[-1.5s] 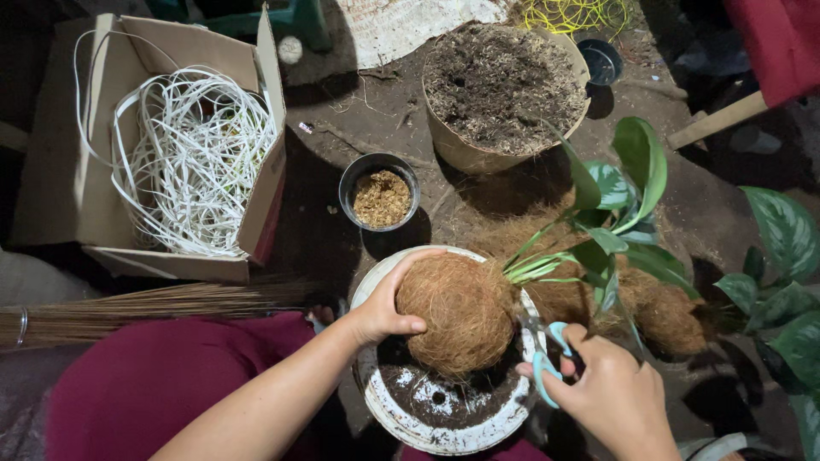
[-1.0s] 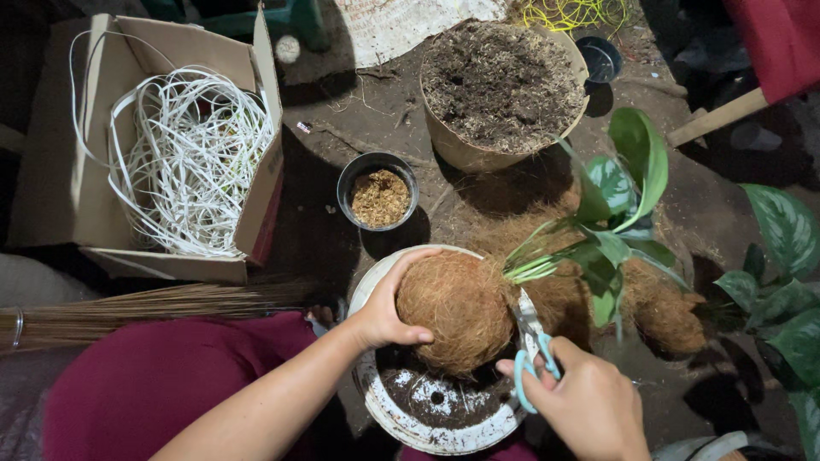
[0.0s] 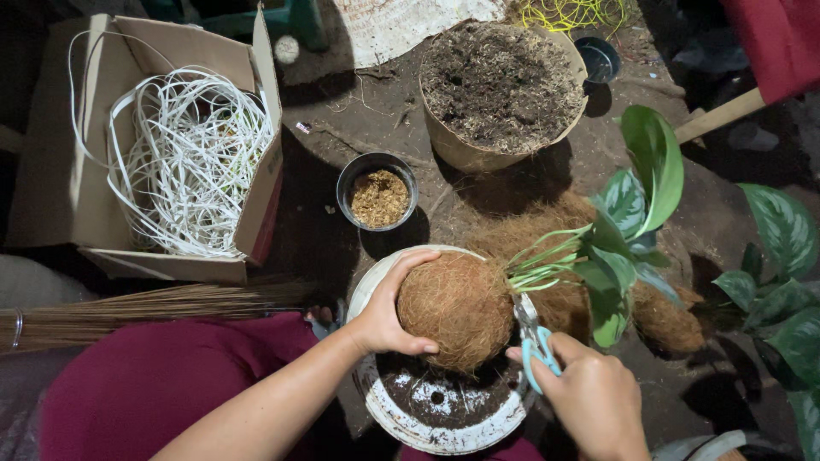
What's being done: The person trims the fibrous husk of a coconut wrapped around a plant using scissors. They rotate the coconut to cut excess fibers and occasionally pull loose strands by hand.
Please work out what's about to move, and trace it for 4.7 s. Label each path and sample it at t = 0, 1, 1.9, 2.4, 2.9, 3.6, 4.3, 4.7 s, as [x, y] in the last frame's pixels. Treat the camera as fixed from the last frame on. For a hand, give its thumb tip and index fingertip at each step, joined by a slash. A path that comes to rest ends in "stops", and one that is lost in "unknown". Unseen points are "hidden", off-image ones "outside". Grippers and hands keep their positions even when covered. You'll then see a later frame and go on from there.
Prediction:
coconut fiber ball with leafy plant: [455, 310] [455, 300] [473, 313] [460, 318] [460, 323] [455, 319] stops
left hand: [434, 347]/[435, 255] [447, 346]/[424, 253] [415, 283]/[452, 284] [413, 296]/[444, 277] [420, 308]/[442, 273] [423, 320]/[430, 267] [425, 327]/[430, 263] [431, 331]/[429, 260]
right hand: [521, 353]/[533, 352] [491, 356]/[532, 333] [518, 341]/[521, 303] [522, 361]/[559, 321] [524, 372]/[553, 338] [507, 369]/[544, 361] [516, 377]/[556, 367] [520, 372]/[551, 368]

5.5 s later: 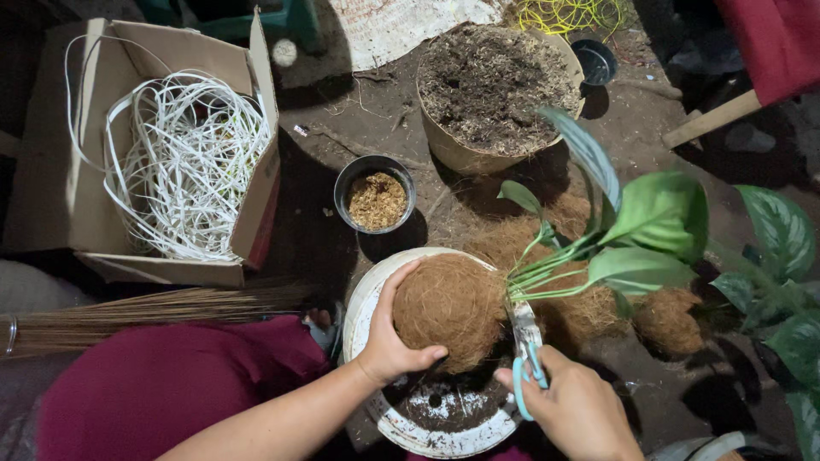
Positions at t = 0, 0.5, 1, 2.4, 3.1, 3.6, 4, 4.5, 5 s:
coconut fiber ball with leafy plant: [450, 312] [449, 313] [450, 314] [460, 320] [469, 321] [458, 321] [455, 322] stops
scissors with light blue handles: [527, 348] [525, 346] [523, 347] [510, 342] [537, 350] [532, 351] [530, 353] [528, 349] [540, 366]
left hand: [444, 351]/[415, 262] [445, 355]/[416, 264] [445, 355]/[416, 266] [404, 286]/[409, 269] [415, 303]/[440, 281] [418, 329]/[424, 272] [420, 334]/[421, 270] [421, 342]/[422, 270] [405, 324]/[429, 278]
right hand: [501, 372]/[532, 371] [499, 367]/[532, 374] [499, 365]/[527, 373] [471, 353]/[503, 318] [514, 374]/[544, 317] [505, 372]/[543, 366] [507, 378]/[551, 391] [505, 364]/[537, 373] [526, 388]/[555, 364]

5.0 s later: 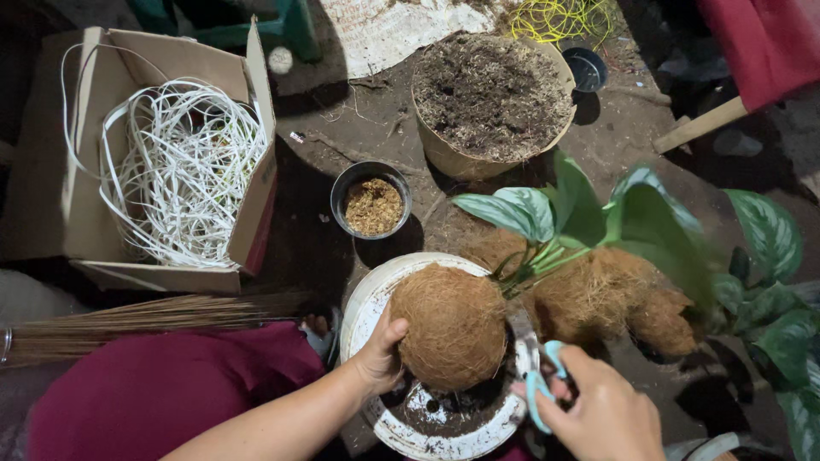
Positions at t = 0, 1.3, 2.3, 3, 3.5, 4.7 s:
coconut fiber ball with leafy plant: [448, 327] [451, 328] [449, 327] [450, 330] [451, 328] [440, 301]
scissors with light blue handles: [536, 368] [531, 337] [540, 357] [525, 344] [546, 359] [507, 333]
left hand: [402, 327]/[426, 282] [401, 321]/[432, 287] [402, 323]/[424, 279] [424, 345]/[415, 278] [422, 342]/[413, 277] [375, 276]/[436, 277]
right hand: [522, 390]/[550, 365] [520, 355]/[558, 342] [531, 376]/[561, 344] [505, 365]/[544, 369] [536, 382]/[563, 360] [499, 348]/[519, 328]

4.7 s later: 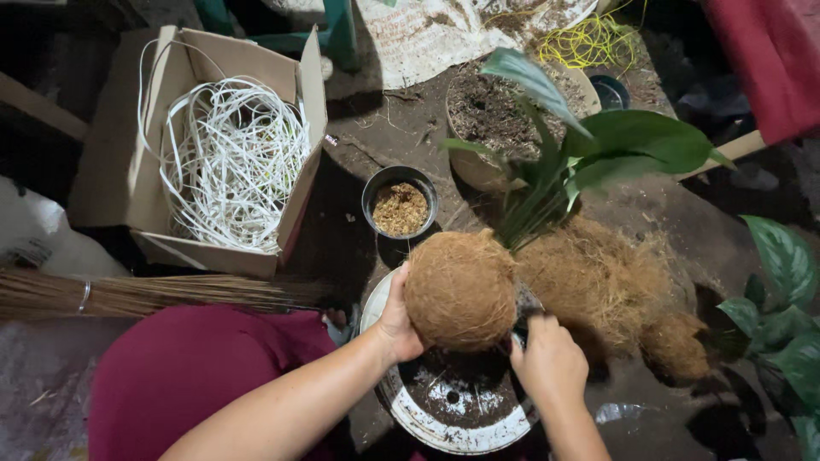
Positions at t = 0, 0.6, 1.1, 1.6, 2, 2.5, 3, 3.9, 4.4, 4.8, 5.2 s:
coconut fiber ball with leafy plant: [461, 291] [481, 329] [485, 330] [490, 322] [488, 324] [488, 320] [487, 319] [489, 317] [483, 319] [485, 321] [483, 327]
left hand: [403, 262]/[457, 270] [463, 270]/[519, 295] [487, 284]/[518, 292] [445, 289]/[485, 296] [449, 291]/[479, 295] [444, 286]/[482, 293] [444, 287]/[479, 295] [444, 290]/[478, 294] [439, 285]/[479, 293] [439, 275]/[489, 299] [437, 276]/[487, 303]
right hand: [512, 342]/[532, 324] [509, 316]/[503, 298] [515, 316]/[511, 276] [585, 303]/[589, 304] [540, 296]/[548, 292] [582, 332]/[592, 317] [594, 308]/[598, 311] [556, 336]/[560, 313] [578, 305]/[584, 303] [545, 303]/[559, 288] [564, 291]/[567, 291]

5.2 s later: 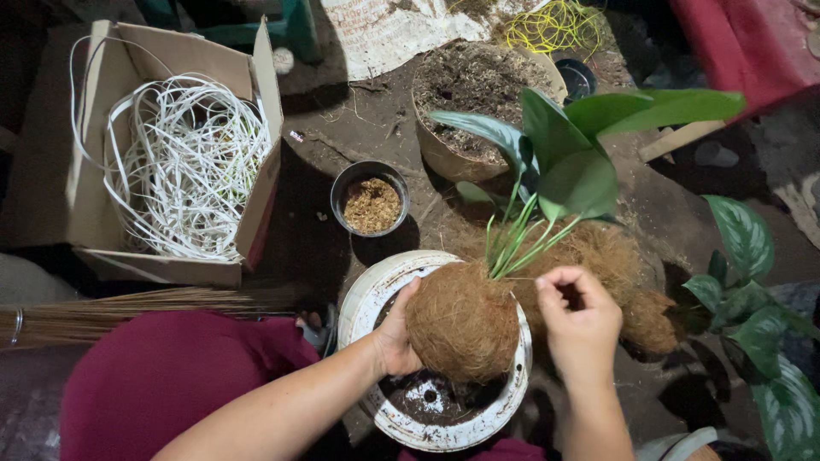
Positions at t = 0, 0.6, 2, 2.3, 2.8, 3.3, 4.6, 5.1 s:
coconut fiber ball with leafy plant: [463, 321] [462, 322] [458, 333] [467, 311] [470, 308] [465, 292] [472, 305] [475, 301]
left hand: [412, 274]/[466, 297] [413, 272]/[467, 298] [417, 271]/[470, 305] [418, 249]/[461, 269] [439, 280]/[448, 269] [438, 276]/[432, 260] [425, 252]/[442, 251] [435, 247]/[463, 259]
right hand: [539, 282]/[542, 282] [530, 279]/[538, 276] [503, 353]/[512, 266] [494, 312]/[507, 265] [477, 291]/[517, 267] [476, 284]/[519, 251] [527, 275]/[503, 266] [556, 260]/[520, 251]

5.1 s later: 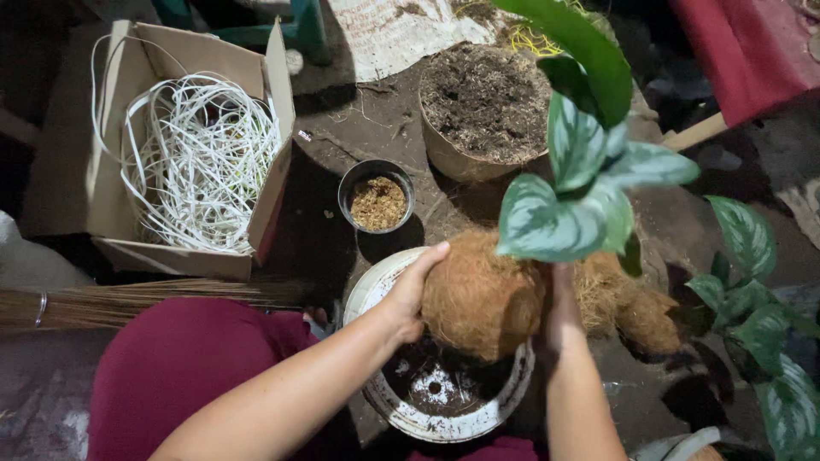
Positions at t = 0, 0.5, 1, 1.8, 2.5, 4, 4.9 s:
coconut fiber ball with leafy plant: [480, 295] [474, 297] [470, 316] [477, 313] [484, 297] [476, 299] [481, 282]
left hand: [441, 242]/[468, 254] [443, 243]/[471, 260] [445, 245]/[456, 274] [454, 254]/[465, 262] [456, 251]/[469, 246] [451, 270]/[461, 243] [461, 270]/[461, 228]
right hand: [560, 253]/[524, 246] [542, 269]/[524, 250] [546, 259]/[501, 257] [549, 270]/[511, 262] [555, 267]/[535, 249] [482, 292]/[504, 253] [495, 284]/[510, 251]

